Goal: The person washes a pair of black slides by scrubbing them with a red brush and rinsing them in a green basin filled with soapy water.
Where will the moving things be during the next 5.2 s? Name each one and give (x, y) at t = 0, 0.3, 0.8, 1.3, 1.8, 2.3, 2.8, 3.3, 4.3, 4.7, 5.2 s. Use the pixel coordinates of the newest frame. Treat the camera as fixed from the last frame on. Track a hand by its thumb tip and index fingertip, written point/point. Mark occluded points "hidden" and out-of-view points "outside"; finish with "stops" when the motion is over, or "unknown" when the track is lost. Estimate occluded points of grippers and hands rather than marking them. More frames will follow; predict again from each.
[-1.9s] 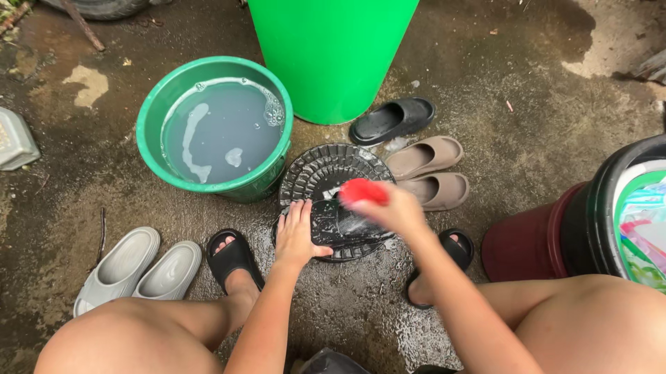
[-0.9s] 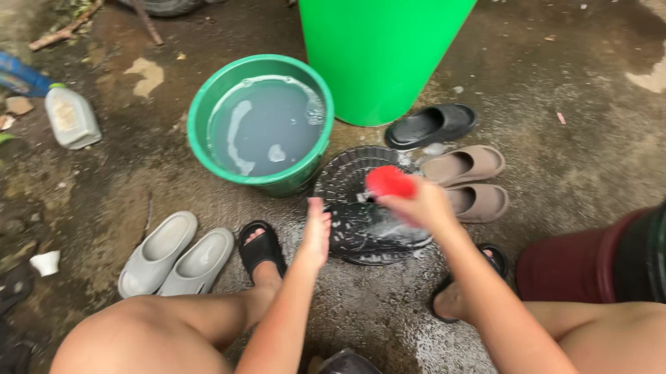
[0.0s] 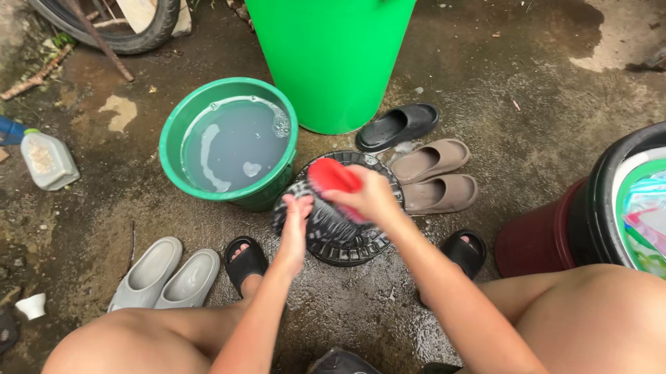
black slide sandal: (325, 218) (326, 224) (328, 216) (326, 223) (320, 229) (346, 218) (329, 224) (331, 220) (314, 216) (306, 216) (302, 218)
red scrub brush: (336, 183) (337, 186) (385, 194) (358, 191) (310, 193) (300, 217) (353, 216) (317, 246) (398, 204) (381, 195) (265, 114)
left hand: (283, 202)/(314, 198) (293, 206)/(312, 205) (294, 205)/(305, 207) (298, 207)/(302, 204) (298, 209)/(302, 204) (262, 202)/(304, 203) (296, 223)/(306, 229) (291, 232)/(295, 235) (313, 247)/(316, 232) (298, 253)/(302, 229) (297, 260)/(300, 236)
right hand: (329, 196)/(342, 176) (329, 204)/(340, 182) (365, 212)/(372, 180) (354, 212)/(353, 174) (324, 213)/(322, 176) (297, 237)/(315, 201) (345, 232)/(362, 203) (321, 266)/(327, 235) (402, 201)/(409, 191) (384, 202)/(394, 188) (289, 120)/(289, 104)

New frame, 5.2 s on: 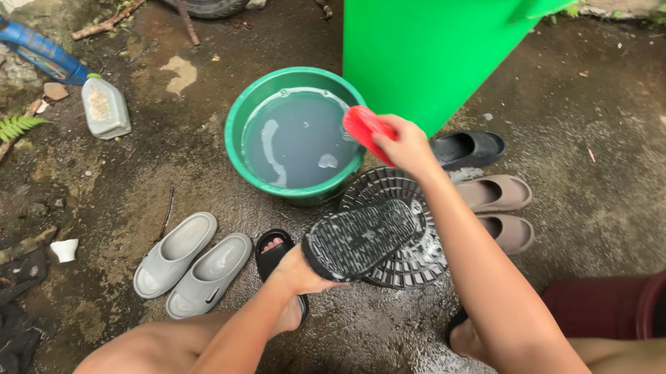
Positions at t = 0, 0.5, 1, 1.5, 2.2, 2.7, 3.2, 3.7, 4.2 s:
black slide sandal: (360, 239) (360, 243) (356, 239) (358, 228) (345, 243) (338, 238) (350, 233) (346, 240) (365, 226)
red scrub brush: (369, 133) (412, 164) (416, 191) (420, 218) (365, 202) (358, 207) (418, 201) (381, 197) (325, 218)
left hand: (348, 283)/(352, 256) (342, 279)/(346, 262) (326, 268)/(329, 257) (329, 258)/(337, 239) (335, 269)/(339, 250) (325, 262)/(334, 245) (327, 263)/(334, 251) (323, 250)/(341, 248) (330, 263)/(335, 244)
right hand: (375, 135)/(377, 117) (420, 164)/(423, 152) (333, 139)/(334, 138) (321, 190)/(325, 204) (354, 228)/(372, 199) (350, 232)/(369, 206) (393, 211)/(417, 196) (366, 217)/(386, 198) (311, 246)/(333, 212)

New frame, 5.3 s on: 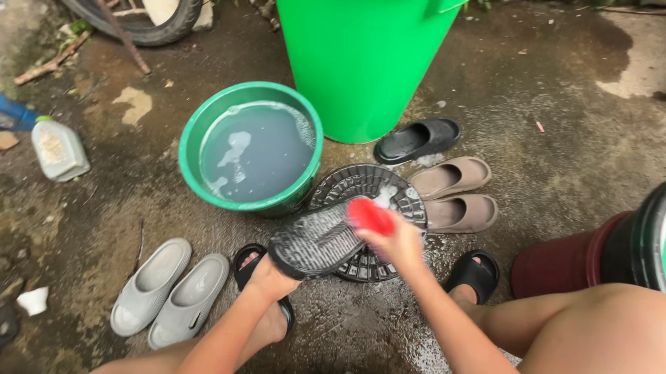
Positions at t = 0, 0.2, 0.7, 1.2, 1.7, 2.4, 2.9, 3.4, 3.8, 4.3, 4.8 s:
black slide sandal: (321, 239) (333, 234) (322, 243) (329, 244) (325, 239) (314, 234) (344, 218) (359, 208) (360, 204) (350, 234) (329, 246)
red scrub brush: (370, 218) (277, 257) (326, 206) (364, 183) (368, 203) (385, 208) (311, 214) (331, 213) (325, 230) (338, 204) (361, 196)
left hand: (306, 266)/(312, 249) (309, 270)/(311, 251) (307, 269)/(315, 253) (298, 287)/(302, 273) (303, 269)/(310, 256) (312, 268)/(313, 246) (335, 248)/(335, 230) (358, 238)/(365, 226) (354, 227)/(362, 219) (344, 249)/(347, 235) (311, 275)/(320, 254)
right hand: (356, 233)/(375, 209) (281, 281)/(290, 239) (315, 227)/(330, 200) (351, 195)/(366, 187) (359, 214)/(378, 198) (373, 213)/(388, 200) (303, 239)/(317, 202) (330, 240)/(349, 205) (329, 257)/(337, 213) (332, 229)/(344, 194) (348, 206)/(366, 190)

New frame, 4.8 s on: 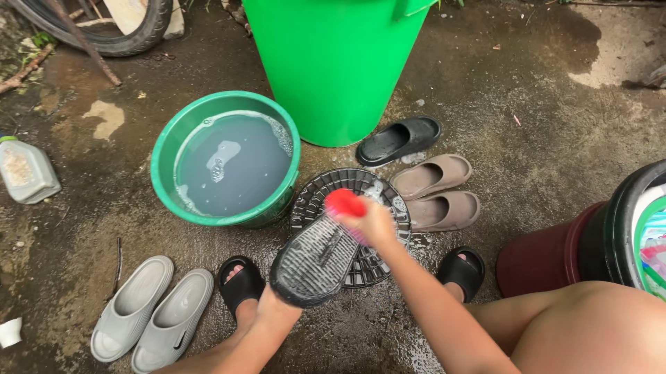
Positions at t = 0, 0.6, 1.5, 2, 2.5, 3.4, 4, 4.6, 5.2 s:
black slide sandal: (317, 257) (309, 264) (304, 254) (304, 250) (313, 249) (258, 253) (131, 245) (164, 209) (163, 204)
red scrub brush: (346, 207) (327, 218) (349, 212) (335, 220) (355, 194) (397, 213) (366, 217) stops
left hand: (300, 288)/(309, 265) (290, 300)/(293, 282) (282, 289)/(286, 272) (285, 286)/(289, 266) (283, 289)/(284, 274) (259, 250)/(257, 235) (130, 215)/(120, 224) (158, 181)/(160, 188) (165, 182)/(160, 187)
right hand: (334, 217)/(352, 198) (330, 225)/(344, 204) (338, 225)/(354, 209) (331, 239)/(348, 216) (345, 207)/(362, 195) (392, 210)/(394, 202) (318, 189)/(322, 182) (167, 155)/(154, 165) (183, 149)/(171, 156)

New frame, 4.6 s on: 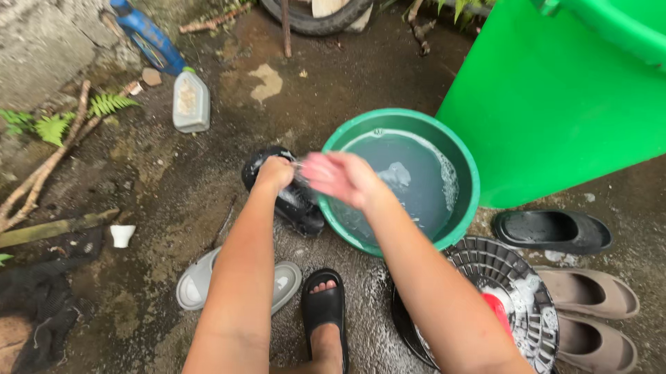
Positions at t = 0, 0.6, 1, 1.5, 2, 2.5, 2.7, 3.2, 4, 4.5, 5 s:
black slide sandal: (287, 193) (291, 190) (292, 183) (291, 187) (292, 187) (292, 187) (291, 187) (291, 184) (289, 168) (298, 165) (290, 158)
left hand: (295, 165)/(291, 171) (303, 171)/(294, 173) (307, 176)/(299, 170) (301, 167)/(298, 164) (289, 165)/(285, 162) (282, 169)/(281, 169) (284, 161)/(282, 161) (286, 163)/(286, 164) (297, 162)/(292, 153) (299, 166)/(302, 160) (287, 162)/(299, 153)
right hand: (331, 155)/(313, 158) (344, 153)/(328, 153) (387, 157)/(388, 160) (325, 140)/(320, 145) (341, 151)/(324, 155) (394, 177)/(386, 178) (329, 153)/(315, 157) (398, 178)/(393, 178) (353, 149)/(334, 150) (400, 175)/(391, 174) (307, 112)/(300, 121)

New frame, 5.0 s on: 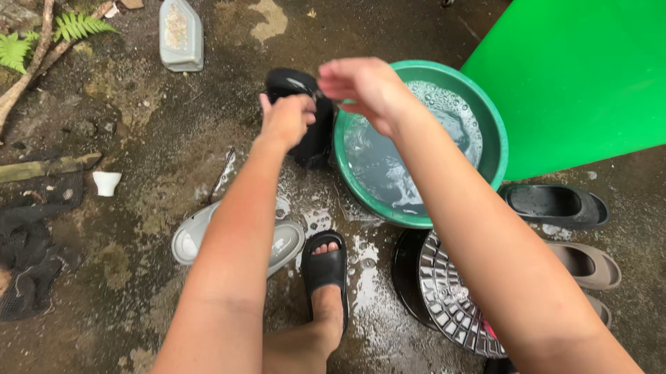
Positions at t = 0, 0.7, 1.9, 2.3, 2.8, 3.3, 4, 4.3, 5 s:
black slide sandal: (302, 117) (255, 131) (244, 142) stops
red scrub brush: (489, 327) (489, 327) (489, 327) (489, 327) (489, 327) (552, 298) (544, 313) (535, 308) (535, 308)
black slide sandal: (554, 206) (554, 206) (554, 206) (554, 206) (554, 206) outside (456, 265) stops
left hand: (299, 121)/(313, 112) (239, 124)/(223, 115) (414, 176)/(430, 159) (534, 224)/(540, 213) (560, 228)/(560, 220) (645, 217)/(646, 206) (498, 297)/(499, 274) (431, 167)/(438, 164) (462, 197)/(465, 214)
right hand: (335, 63)/(324, 73) (358, 178)/(364, 184) (486, 209)/(484, 193) (574, 261)/(570, 258) (604, 303)/(599, 297) (515, 310)/(507, 296) (546, 288)/(533, 274) (501, 168)/(480, 166) (472, 191)/(469, 207)

